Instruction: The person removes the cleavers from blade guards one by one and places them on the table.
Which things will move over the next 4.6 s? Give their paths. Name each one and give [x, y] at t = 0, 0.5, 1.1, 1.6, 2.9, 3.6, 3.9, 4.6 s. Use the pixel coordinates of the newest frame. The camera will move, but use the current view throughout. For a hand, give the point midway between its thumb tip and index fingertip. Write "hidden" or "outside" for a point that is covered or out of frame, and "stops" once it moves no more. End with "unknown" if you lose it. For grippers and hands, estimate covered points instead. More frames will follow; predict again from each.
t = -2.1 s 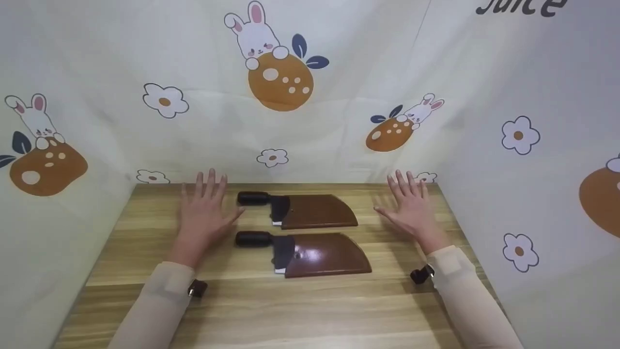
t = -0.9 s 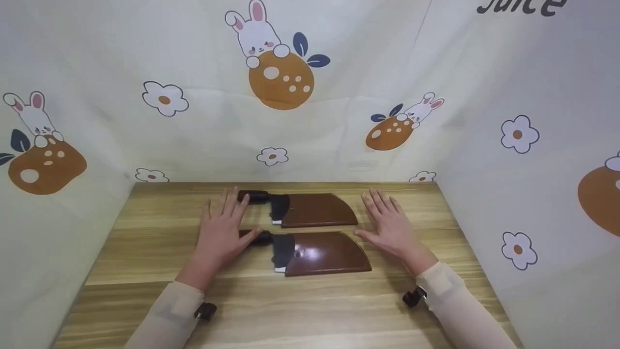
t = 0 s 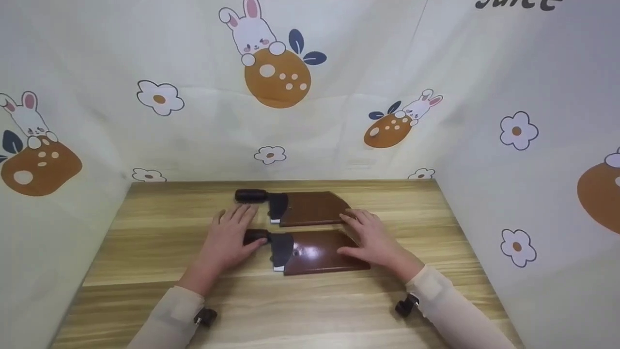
brown leather blade guard: [325, 252] [325, 252] [323, 253] [323, 253] [326, 248] [328, 249] [336, 247] [341, 242]
left hand: [257, 225] [263, 232] [265, 240] [266, 241] [265, 237] [266, 237] [259, 235] [258, 229]
right hand: [336, 235] [323, 248] [310, 257] [307, 256] [310, 252] [312, 253] [321, 249] [326, 247]

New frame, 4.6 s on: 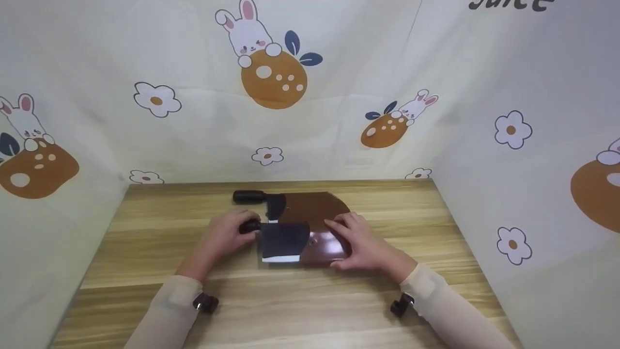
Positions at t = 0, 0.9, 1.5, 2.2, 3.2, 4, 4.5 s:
black-handled cleaver: [275, 238] [273, 240] [268, 240] [262, 242] [247, 241] [245, 246] [246, 250]
brown leather blade guard: [339, 242] [342, 245] [348, 245] [354, 246] [365, 243] [374, 242] [371, 249]
left hand: [256, 230] [254, 231] [248, 231] [242, 233] [227, 231] [225, 235] [227, 239]
right hand: [324, 247] [326, 247] [332, 247] [340, 248] [353, 244] [360, 244] [355, 249]

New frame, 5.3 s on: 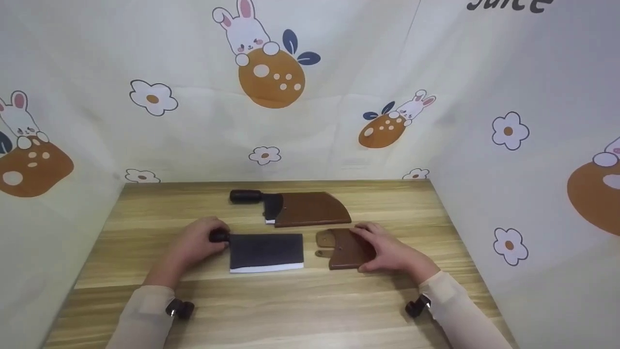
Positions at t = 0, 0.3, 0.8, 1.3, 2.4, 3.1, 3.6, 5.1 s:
brown leather blade guard: [366, 249] [365, 249] [354, 255] stops
left hand: [224, 240] [224, 240] [225, 235] [230, 223] [254, 198] [258, 198] [259, 199] [257, 193]
right hand: [350, 251] [351, 252] [351, 246] [347, 232] [309, 211] [290, 213] [288, 213] [290, 208]

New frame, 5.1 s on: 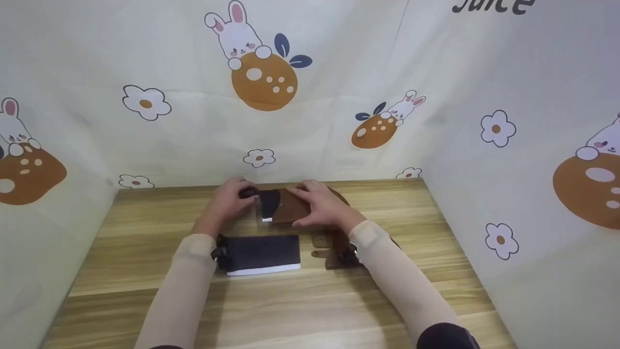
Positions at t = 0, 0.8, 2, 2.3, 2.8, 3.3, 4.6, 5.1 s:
brown leather blade guard: [305, 207] [307, 208] [313, 206] [314, 206] [317, 207] [318, 207] stops
right hand: [286, 210] [287, 211] [293, 209] [295, 209] [296, 210] [298, 210] stops

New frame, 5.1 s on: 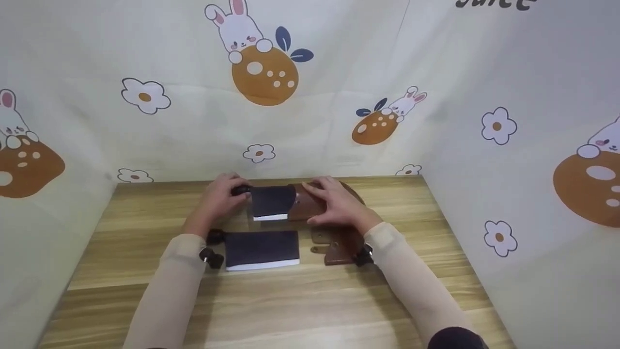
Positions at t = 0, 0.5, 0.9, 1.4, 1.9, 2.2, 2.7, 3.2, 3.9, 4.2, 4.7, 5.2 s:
black-handled cleaver: [264, 200] [262, 200] [260, 201] [258, 200] [257, 201] [256, 201] [251, 201] [251, 201] [248, 201] [245, 201] [239, 202] [237, 202]
brown leather blade guard: [322, 203] [322, 202] [324, 203] [326, 203] [327, 203] [329, 202] [333, 202] [334, 202] [337, 202] [339, 202] [346, 201] [349, 199]
left hand: [246, 193] [244, 192] [241, 193] [240, 194] [239, 193] [238, 194] [232, 194] [232, 194] [229, 194] [226, 193] [221, 195] [218, 196]

